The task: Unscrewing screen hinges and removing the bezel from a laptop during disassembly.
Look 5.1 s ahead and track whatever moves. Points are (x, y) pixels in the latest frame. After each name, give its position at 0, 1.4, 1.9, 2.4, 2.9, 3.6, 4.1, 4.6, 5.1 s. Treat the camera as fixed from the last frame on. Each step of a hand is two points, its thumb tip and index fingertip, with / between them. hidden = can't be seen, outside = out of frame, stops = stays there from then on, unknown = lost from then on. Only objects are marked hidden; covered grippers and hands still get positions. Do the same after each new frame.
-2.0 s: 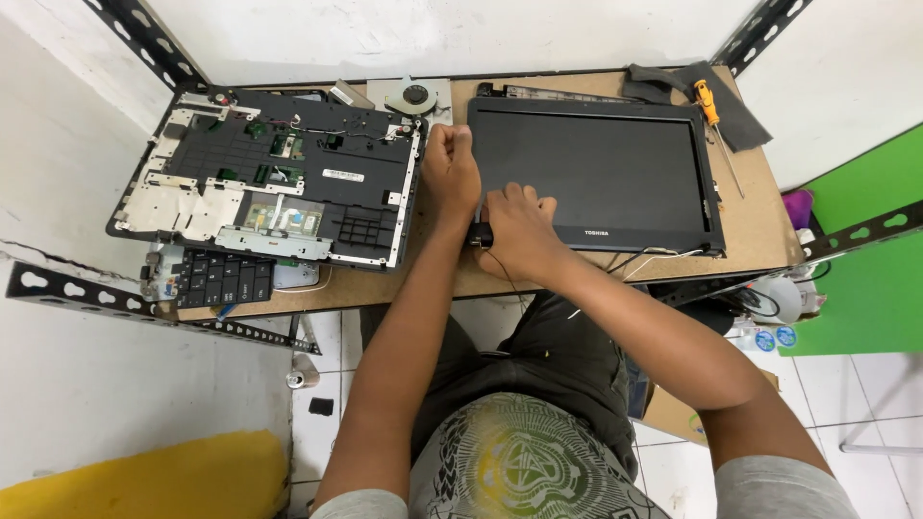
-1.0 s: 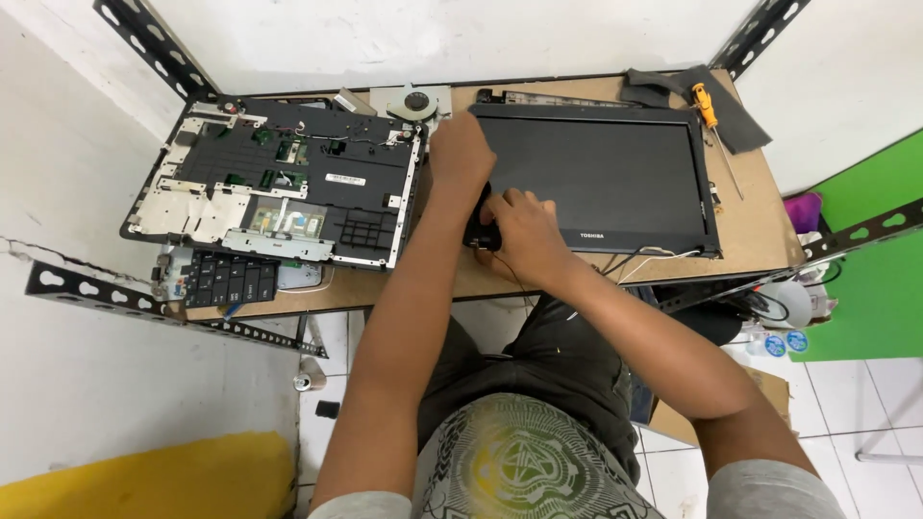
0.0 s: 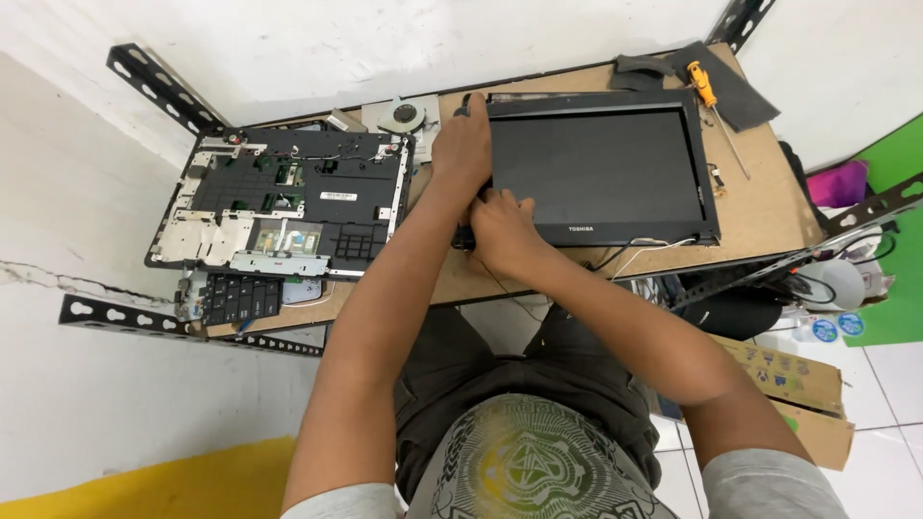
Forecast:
black laptop screen bezel: (586, 170) (579, 167) (577, 164) (575, 171) (571, 171) (575, 172) (572, 175) (571, 176) (559, 178)
laptop lid with LCD panel: (586, 169) (579, 172) (578, 174) (576, 170) (571, 170) (574, 169) (571, 172) (571, 173) (559, 176)
left hand: (477, 146)/(474, 96) (467, 160)/(463, 163) (463, 171)/(460, 169) (467, 179)/(447, 180) (459, 197)/(449, 206) (460, 200)/(455, 203) (459, 200)/(457, 202) (439, 196)/(440, 205) (437, 211)/(427, 192)
right hand: (489, 245)/(480, 229) (485, 237)/(472, 226) (478, 239)/(472, 234) (473, 246)/(467, 217) (483, 252)/(486, 220) (482, 248)/(486, 219) (489, 248)/(485, 214) (466, 245)/(470, 223) (454, 244)/(469, 223)

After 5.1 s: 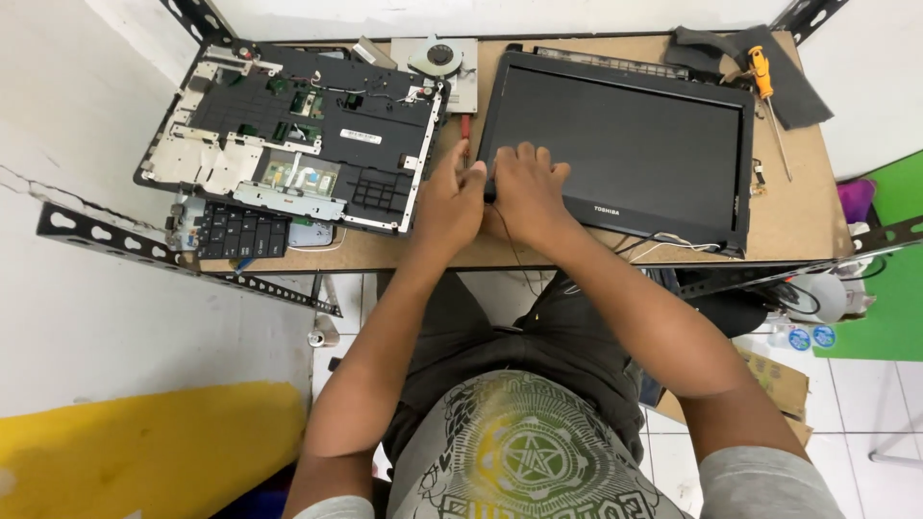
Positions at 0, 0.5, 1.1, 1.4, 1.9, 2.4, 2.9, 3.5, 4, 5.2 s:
left hand: (482, 166)/(467, 144) (471, 166)/(466, 150) (465, 175)/(462, 154) (454, 175)/(464, 152) (460, 180)/(472, 153) (457, 182)/(465, 159) (520, 218)/(474, 160) (534, 227)/(480, 161) (535, 229)/(477, 161) (531, 218)/(468, 163)
right hand: (482, 206)/(503, 185) (473, 201)/(501, 184) (484, 200)/(493, 180) (473, 206)/(490, 183) (484, 211)/(492, 183) (518, 181)/(497, 164) (500, 155)/(479, 151) (492, 132)/(497, 123) (468, 134)/(471, 137) (431, 127)/(478, 142)

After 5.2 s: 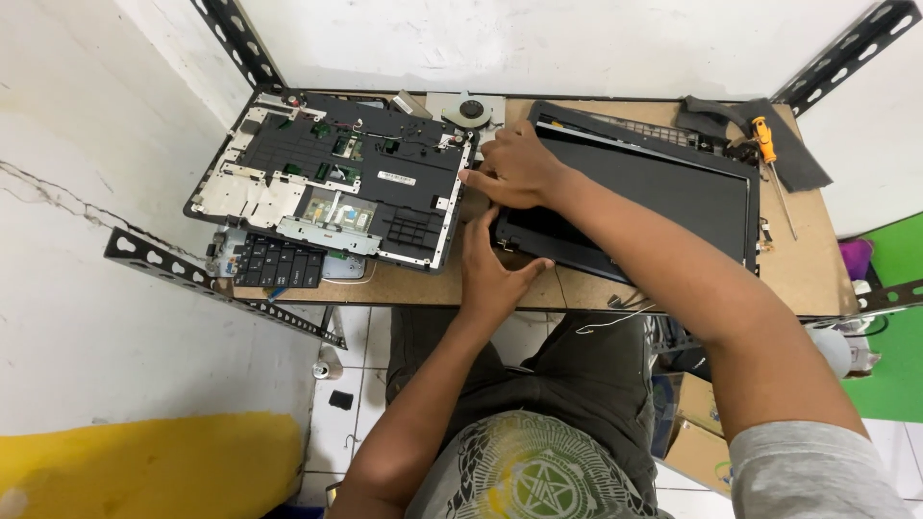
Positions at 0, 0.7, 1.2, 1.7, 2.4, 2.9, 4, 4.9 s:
black laptop screen bezel: (629, 196) (630, 196) (637, 192) (637, 204) (646, 198) (690, 152) (731, 74) (669, 80)
left hand: (553, 262)/(495, 208) (533, 251)/(504, 217) (538, 257)/(502, 205) (554, 265)/(528, 219) (532, 243)/(519, 219) (565, 264)/(532, 215) (535, 160)/(572, 151) (534, 82)/(550, 69)
right hand: (461, 174)/(502, 189) (518, 203)/(523, 196) (582, 251)/(563, 213) (579, 269)/(567, 240) (579, 255)/(562, 238) (656, 216)/(641, 199) (876, 144)/(867, 129) (768, 187)/(758, 169)

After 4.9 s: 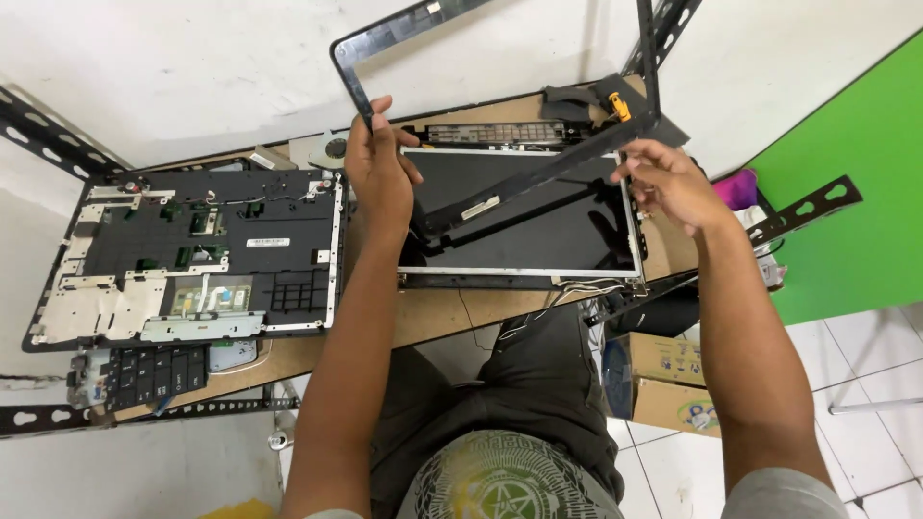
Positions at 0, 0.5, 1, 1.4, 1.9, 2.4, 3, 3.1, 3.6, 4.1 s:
black laptop screen bezel: (502, 89) (528, 61) (534, 39) (528, 44) (444, 78) (436, 108) (483, 130) (481, 132) (498, 135) (487, 196)
dark gray folded cloth: (568, 102) (568, 102) (565, 110) (563, 112) (560, 104) (600, 82) (576, 177) (573, 181) (583, 186) (593, 229)
left hand: (370, 121)/(386, 102) (435, 137)/(438, 128) (456, 118)/(464, 122) (468, 111)/(477, 121) (410, 152)/(425, 149) (409, 203)/(415, 181) (453, 229)/(458, 215) (453, 229)/(454, 209) (505, 253)/(479, 212) (542, 305)/(541, 262)
right hand: (629, 164)/(618, 148) (589, 137)/(588, 88) (572, 119)/(566, 97) (561, 115)/(568, 106) (548, 120)/(556, 90) (609, 77)/(626, 76) (574, 174)/(569, 157) (565, 174)/(571, 162) (566, 174)/(588, 168) (582, 227)/(589, 213)

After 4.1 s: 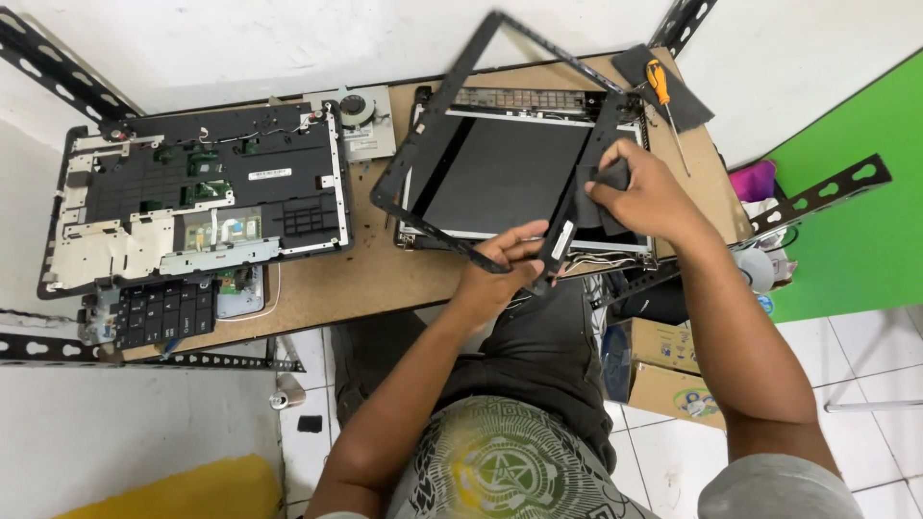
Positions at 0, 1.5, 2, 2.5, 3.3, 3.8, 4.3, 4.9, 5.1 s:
black laptop screen bezel: (498, 151) (511, 171) (517, 157) (514, 166) stops
dark gray folded cloth: (603, 193) (589, 142) (599, 124) (530, 99) (485, 103) (478, 121) (483, 115) stops
left hand: (545, 266)/(547, 223) (438, 152)/(427, 128) (452, 127)/(464, 117) (458, 119)/(471, 103) stops
right hand: (592, 190)/(601, 176) (584, 168)/(588, 121) (590, 144)/(604, 119) (515, 120)/(526, 96) (469, 114)/(486, 90) (465, 143)/(469, 132) (476, 125)/(469, 121) (477, 139)/(480, 137) (476, 133)/(476, 132)

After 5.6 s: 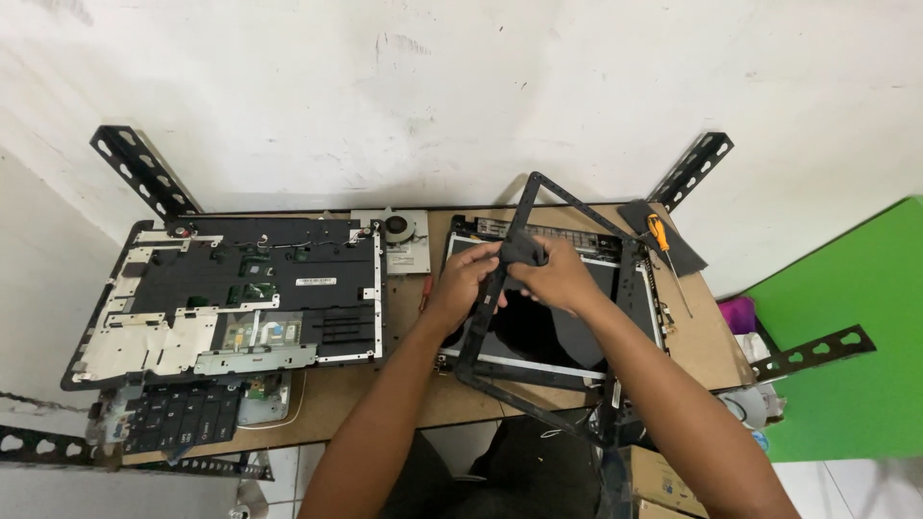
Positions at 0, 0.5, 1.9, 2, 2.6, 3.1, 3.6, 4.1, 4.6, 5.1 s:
dark gray folded cloth: (524, 251) (521, 260) (524, 262) (524, 263) (525, 261) (521, 269) (523, 269) (524, 278) (537, 281) (552, 236)
right hand: (513, 271)/(510, 265) (509, 279)/(509, 275) (510, 282)/(507, 278) (513, 282)/(511, 278) (514, 278)/(517, 276) (503, 284)/(509, 285) (506, 281)/(519, 289) (510, 285)/(518, 294) (527, 283)/(536, 289) (533, 246)/(551, 231)

